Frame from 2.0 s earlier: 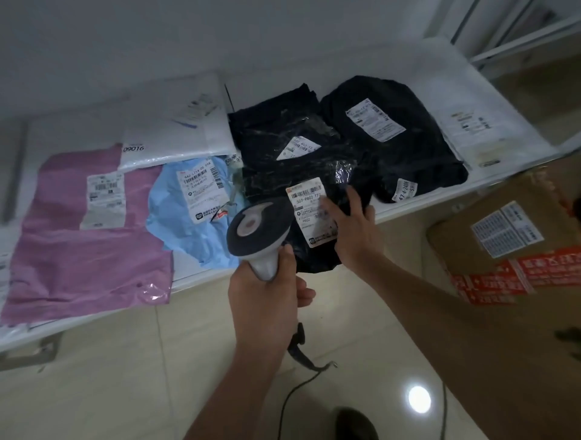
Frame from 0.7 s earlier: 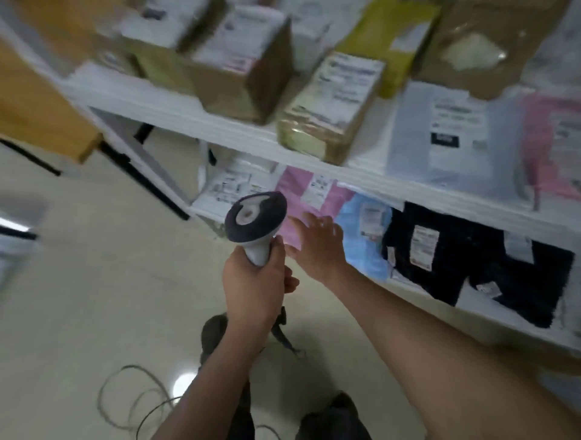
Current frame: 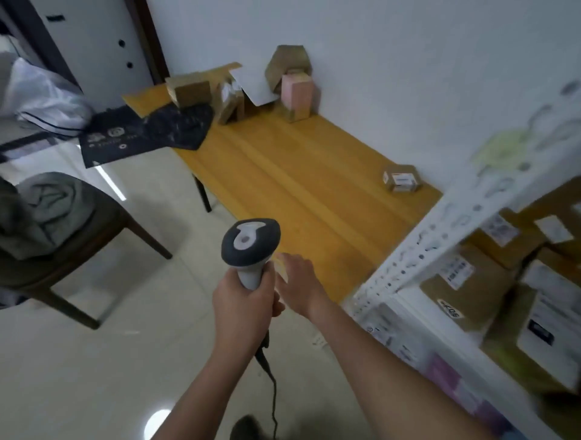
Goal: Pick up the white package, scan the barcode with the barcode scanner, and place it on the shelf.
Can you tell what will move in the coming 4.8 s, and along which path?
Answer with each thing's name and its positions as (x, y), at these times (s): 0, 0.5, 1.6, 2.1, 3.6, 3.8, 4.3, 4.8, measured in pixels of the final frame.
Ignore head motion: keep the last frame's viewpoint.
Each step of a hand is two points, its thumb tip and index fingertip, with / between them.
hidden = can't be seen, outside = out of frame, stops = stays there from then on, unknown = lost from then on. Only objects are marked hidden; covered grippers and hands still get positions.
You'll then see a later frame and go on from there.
handheld barcode scanner: (251, 249) (215, 155) (202, 67) (220, 69) (233, 113) (236, 116) (262, 122) (282, 124)
white mailer with cream flap: (254, 84) (254, 84) (254, 84) (273, 103) (299, 157) stops
left hand: (266, 262)/(270, 282) (226, 161)/(227, 177) (207, 72)/(205, 80) (225, 74)/(222, 84) (238, 119)/(233, 131) (240, 121)/(236, 133) (264, 127)/(259, 135) (286, 131)/(281, 140)
right hand: (267, 268)/(274, 262) (257, 173)/(270, 169) (252, 110)/(254, 102) (287, 95)/(293, 93) (278, 162)/(287, 162) (272, 166)/(286, 160) (289, 175)/(302, 167) (292, 183)/(298, 171)

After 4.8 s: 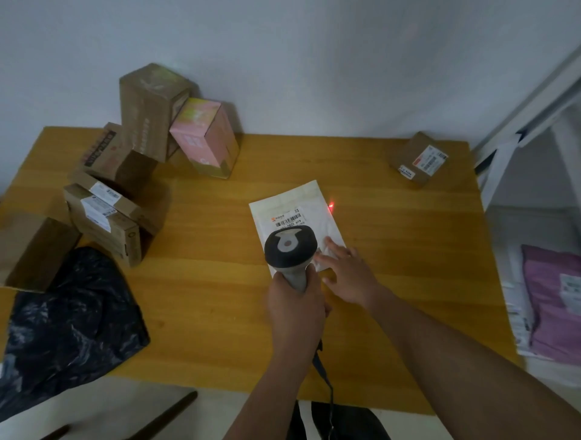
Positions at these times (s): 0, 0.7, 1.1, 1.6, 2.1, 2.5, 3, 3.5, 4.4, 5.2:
handheld barcode scanner: (290, 253) (296, 249) (295, 255) (289, 273) outside outside hidden hidden hidden hidden
white mailer with cream flap: (296, 223) (296, 223) (297, 225) (299, 229) (333, 291) outside outside hidden outside outside
left hand: (310, 263)/(318, 285) (318, 258)/(331, 284) (319, 264)/(331, 289) (313, 282)/(320, 308) outside outside unknown
right hand: (323, 276)/(312, 251) (327, 276)/(312, 250) (325, 258)/(322, 242) (325, 255)/(333, 248) (386, 327)/(373, 307) outside outside outside outside outside

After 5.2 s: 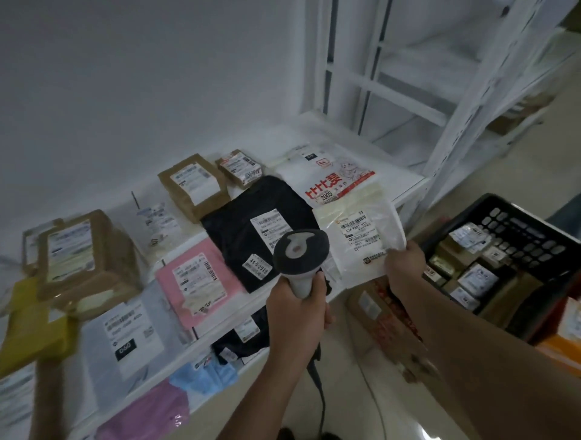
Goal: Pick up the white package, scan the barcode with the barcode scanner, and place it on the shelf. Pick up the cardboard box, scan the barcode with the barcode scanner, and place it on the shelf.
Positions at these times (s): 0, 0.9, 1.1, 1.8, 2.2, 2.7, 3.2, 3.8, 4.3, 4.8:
handheld barcode scanner: (300, 258) (329, 234) (324, 236) (319, 235) (320, 233) (294, 242) (111, 364) hidden hidden hidden
white mailer with cream flap: (360, 234) (352, 180) (356, 177) (324, 163) (340, 174) (330, 171) (284, 217) hidden hidden hidden
left hand: (321, 272)/(320, 291) (346, 242)/(347, 255) (341, 242)/(342, 259) (335, 241)/(335, 255) (336, 237)/(337, 254) (312, 249)/(316, 265) (140, 366)/(158, 391) unknown
right hand: (397, 253)/(399, 244) (353, 200)/(358, 170) (330, 206)/(328, 189) (309, 199)/(311, 185) (331, 203)/(332, 189) (308, 214)/(309, 192) (151, 296)/(140, 268) outside unknown

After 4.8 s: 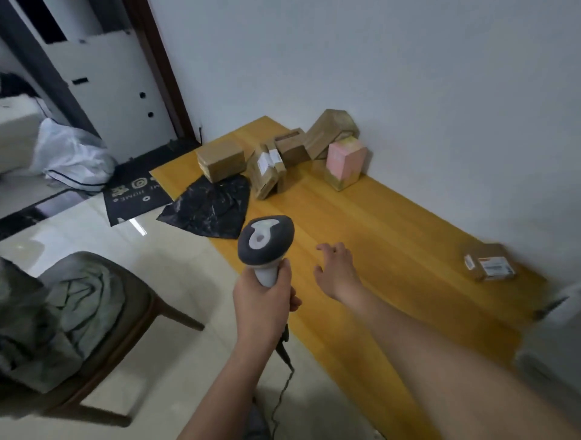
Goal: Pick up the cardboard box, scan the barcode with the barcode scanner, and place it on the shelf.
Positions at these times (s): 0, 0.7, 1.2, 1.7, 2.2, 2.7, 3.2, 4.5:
handheld barcode scanner: (265, 247) (209, 172) (228, 163) (254, 174) (267, 210) (270, 211) (274, 195) hidden
flat cardboard box with blue-marked label: (261, 172) (261, 172) (271, 177) (293, 227) (288, 227) (289, 227) (294, 230) hidden
left hand: (283, 259)/(284, 280) (219, 177)/(219, 190) (237, 168)/(237, 180) (261, 184)/(259, 194) (271, 219)/(264, 228) (272, 220)/(266, 227) (280, 205)/(274, 215) unknown
right hand: (317, 261)/(318, 245) (267, 179)/(276, 187) (278, 191)/(285, 185) (311, 232)/(320, 221) (292, 245)/(316, 216) (293, 245)/(316, 216) (308, 232)/(313, 221) unknown

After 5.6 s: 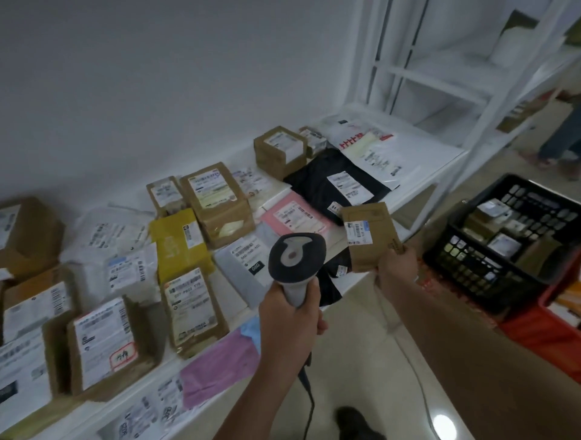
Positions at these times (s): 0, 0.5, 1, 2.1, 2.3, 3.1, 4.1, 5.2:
handheld barcode scanner: (296, 264) (332, 226) (303, 236) hidden hidden hidden hidden outside
flat cardboard box with blue-marked label: (370, 236) (350, 196) (333, 190) hidden hidden hidden hidden hidden
left hand: (314, 277)/(312, 300) (349, 231)/(349, 249) (321, 242)/(325, 260) unknown
right hand: (389, 256)/(396, 246) (374, 205)/(372, 200) (338, 202)/(350, 188) outside outside outside outside outside

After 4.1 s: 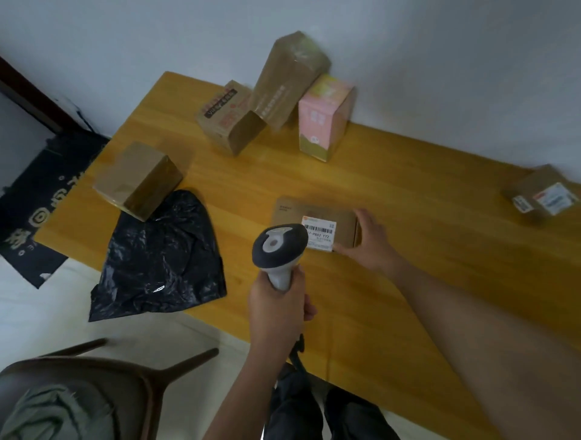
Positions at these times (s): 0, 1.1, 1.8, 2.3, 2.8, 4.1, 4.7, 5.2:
handheld barcode scanner: (280, 252) (316, 260) (326, 271) (380, 297) outside hidden hidden hidden
flat cardboard box with orange-marked label: (314, 225) (310, 225) (312, 230) (358, 237) (534, 426) hidden hidden hidden
left hand: (299, 264)/(300, 284) (328, 278)/(323, 297) (341, 290)/(333, 309) (407, 320)/(396, 341) outside unknown
right hand: (333, 245)/(354, 209) (330, 252)/(352, 207) (342, 242)/(353, 215) (388, 262)/(402, 233) outside/(566, 424) unknown

